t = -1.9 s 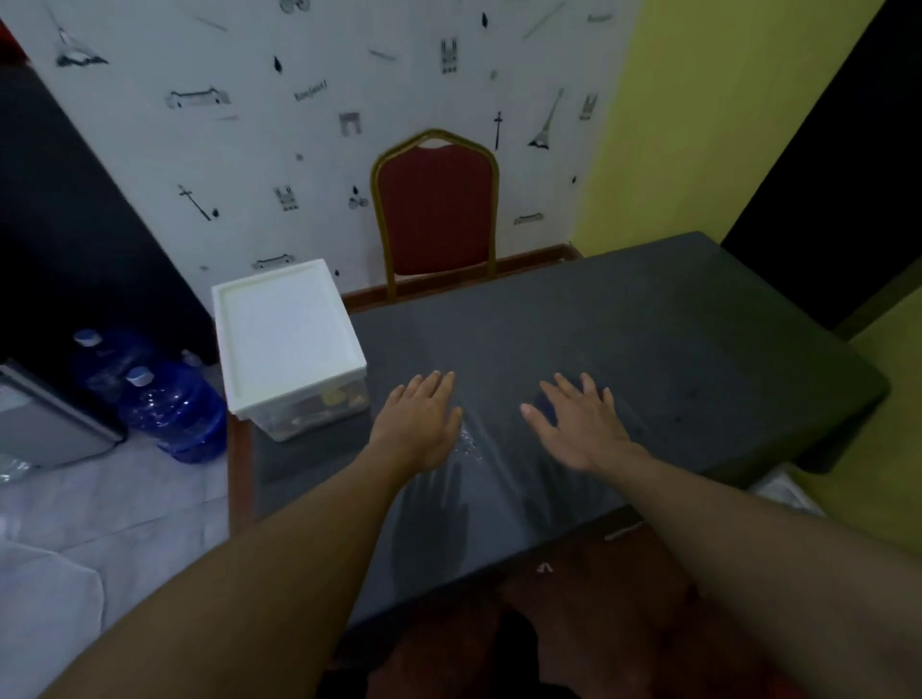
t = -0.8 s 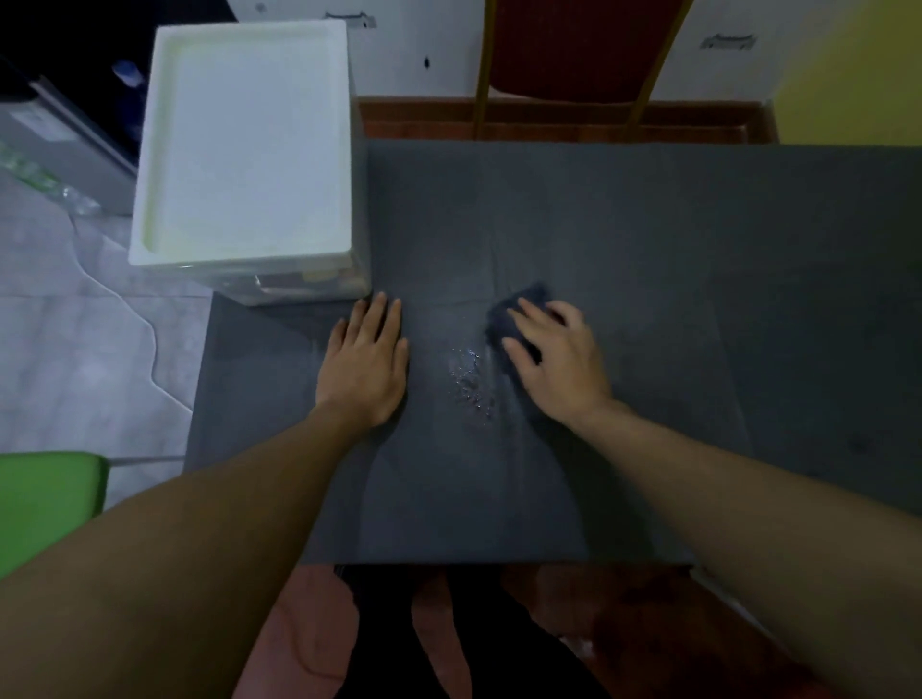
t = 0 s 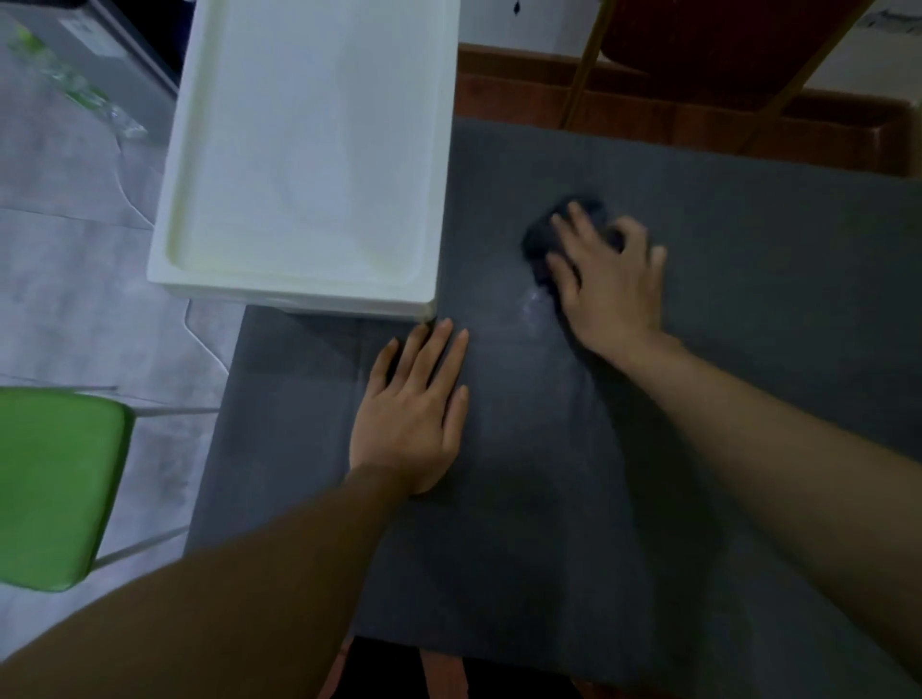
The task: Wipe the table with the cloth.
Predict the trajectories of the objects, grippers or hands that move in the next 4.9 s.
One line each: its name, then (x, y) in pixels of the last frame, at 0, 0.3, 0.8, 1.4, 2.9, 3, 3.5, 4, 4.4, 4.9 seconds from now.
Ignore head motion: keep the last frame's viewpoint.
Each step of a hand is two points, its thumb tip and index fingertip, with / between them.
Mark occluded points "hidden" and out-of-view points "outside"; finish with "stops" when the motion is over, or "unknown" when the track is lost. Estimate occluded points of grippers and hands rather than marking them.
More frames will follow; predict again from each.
small dark blue cloth: (565, 239) (532, 209) (532, 254) (558, 306) (564, 535) (573, 535) (632, 444) (634, 308) (623, 233) (606, 160)
left hand: (457, 387)/(453, 332) (455, 387)/(451, 333) (454, 387)/(451, 331) (444, 382)/(446, 327) (543, 384)/(535, 326) (544, 384)/(537, 325) (544, 379)/(539, 323) (540, 380)/(536, 321) stops
right hand: (557, 253)/(564, 213) (515, 234)/(515, 195) (525, 280)/(519, 243) (557, 320)/(561, 284) (564, 556)/(575, 516) (579, 556)/(584, 518) (635, 462)/(646, 422) (640, 321)/(645, 282) (630, 245)/(632, 204) (616, 172)/(614, 132)

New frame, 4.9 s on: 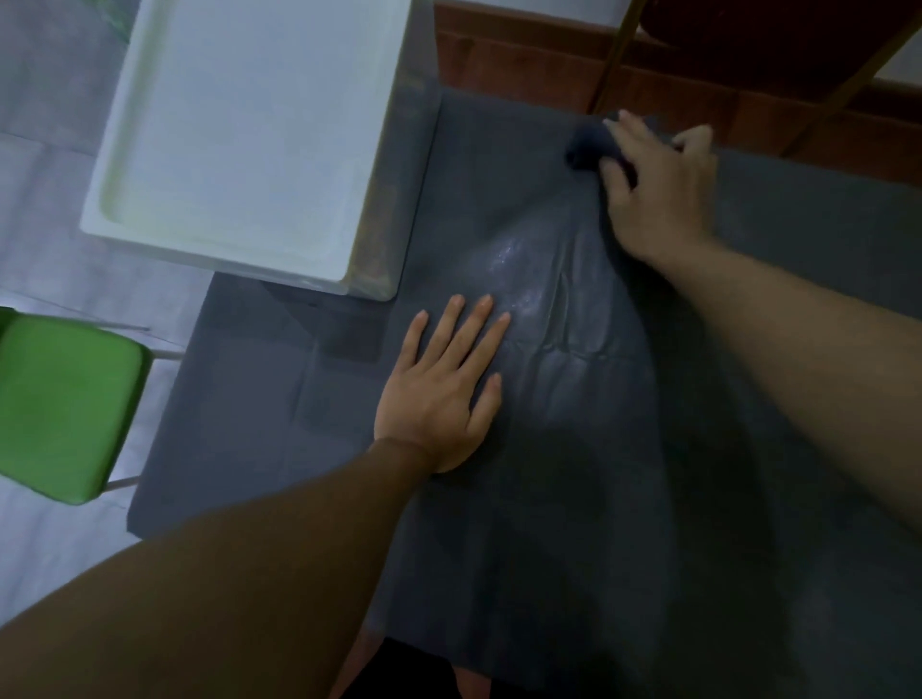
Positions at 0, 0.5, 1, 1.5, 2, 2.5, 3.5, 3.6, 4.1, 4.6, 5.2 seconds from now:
small dark blue cloth: (601, 147) (626, 199) (625, 327) (595, 498) (622, 600) (719, 544) (763, 315) (699, 350) (687, 236) (741, 218) (786, 359)
left hand: (493, 374)/(494, 312) (491, 373)/(494, 313) (493, 370)/(497, 312) (512, 398)/(526, 347) (615, 426)/(624, 367) (632, 434)/(634, 367) (628, 427)/(631, 360) stops
right hand: (610, 162)/(615, 116) (634, 220)/(640, 175) (625, 353)/(633, 307) (594, 527)/(597, 480) (635, 626)/(637, 583) (730, 570)/(749, 524) (755, 335)/(766, 291) (706, 375)/(701, 330) (696, 255)/(686, 210) (760, 233)/(754, 187) (789, 381)/(796, 334)

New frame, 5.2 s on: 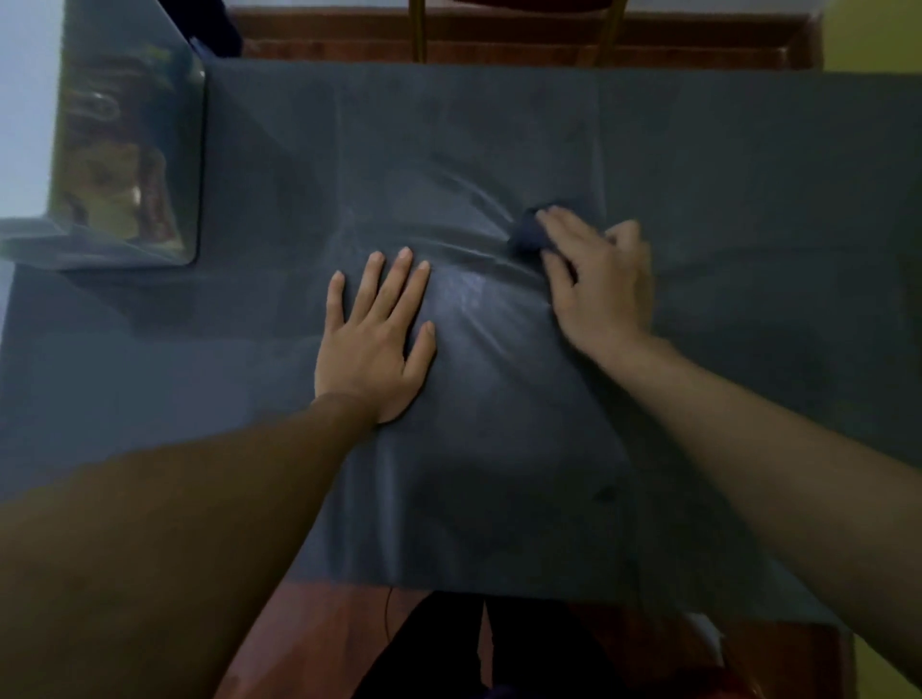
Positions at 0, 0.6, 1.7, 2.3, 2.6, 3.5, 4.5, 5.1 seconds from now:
small dark blue cloth: (545, 232) (551, 397) (619, 415) (602, 329) (606, 231) (575, 170) (678, 134) (629, 356)
left hand: (426, 322)/(416, 263) (434, 332)/(432, 285) (531, 324)/(522, 268) (528, 320)/(518, 264) (525, 322)/(517, 263) (526, 321)/(515, 262) (525, 319)/(515, 261) (527, 320)/(519, 271)
right hand: (551, 250)/(546, 208) (572, 414)/(563, 370) (633, 436)/(640, 394) (632, 335)/(612, 301) (626, 244)/(611, 205) (583, 190)/(578, 146) (678, 152)/(671, 123) (634, 384)/(617, 357)

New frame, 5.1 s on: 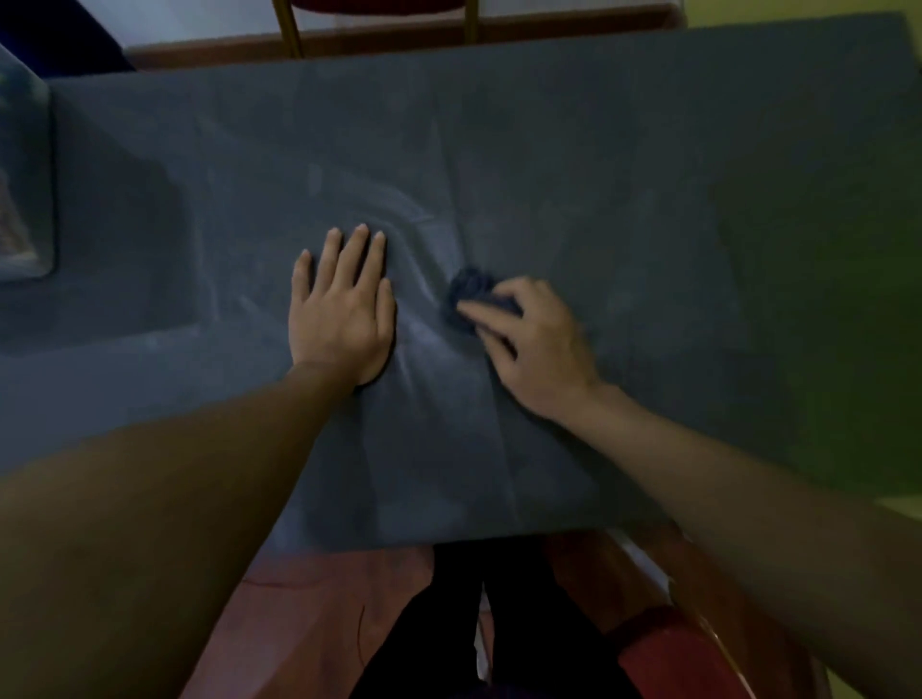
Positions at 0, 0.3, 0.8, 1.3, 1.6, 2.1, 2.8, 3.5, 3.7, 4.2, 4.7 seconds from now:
small dark blue cloth: (477, 298) (524, 343) (558, 413) (577, 371) (613, 283) (558, 221) (528, 54) (540, 143) (589, 138) (576, 325) (606, 437)
left hand: (383, 280)/(373, 237) (418, 301)/(416, 263) (516, 303)/(504, 251) (515, 300)/(503, 246) (507, 295)/(492, 244) (506, 298)/(491, 243) (506, 297)/(487, 243) (503, 298)/(487, 243) (504, 297)/(488, 243) (502, 292)/(491, 241) (554, 281)/(549, 231)
right hand: (486, 324)/(466, 301) (526, 371)/(512, 341) (561, 443)/(544, 410) (581, 401)/(558, 373) (624, 298)/(617, 260) (560, 239)/(539, 215) (536, 51)/(521, 30) (551, 166)/(525, 150) (589, 160)/(572, 136) (575, 354)/(553, 327) (620, 459)/(591, 437)

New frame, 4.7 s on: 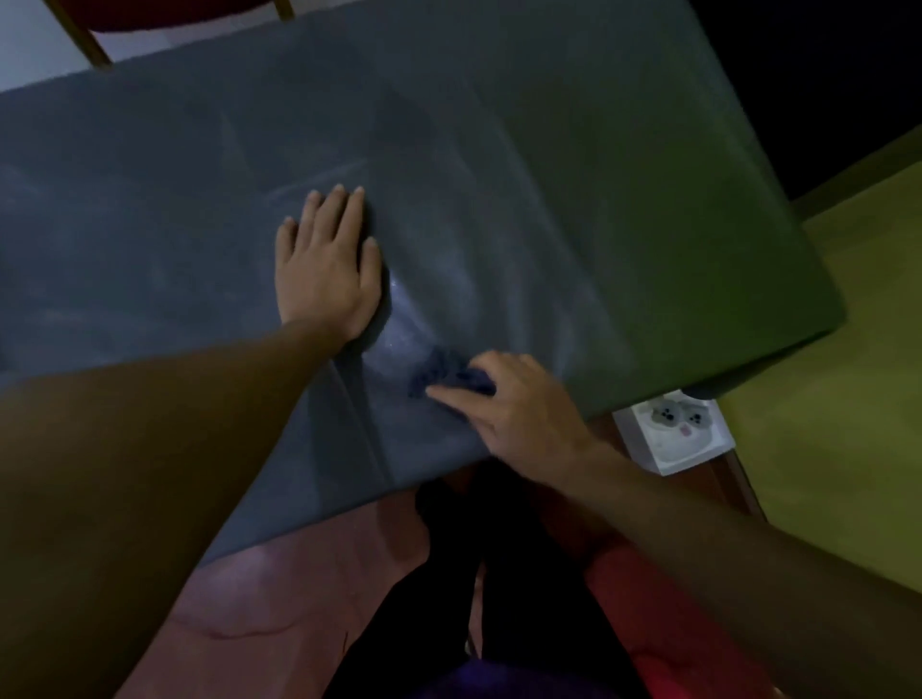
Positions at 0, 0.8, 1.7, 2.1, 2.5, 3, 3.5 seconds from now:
small dark blue cloth: (449, 378) (509, 223) (405, 40) (393, 13) outside (659, 12) (576, 109)
left hand: (367, 240)/(353, 193) (429, 207)/(408, 159) stops
right hand: (468, 395)/(435, 381) (517, 246)/(489, 226) (409, 52)/(388, 45) (391, 30)/(378, 28) outside (651, 28)/(646, 11) (573, 138)/(557, 117)

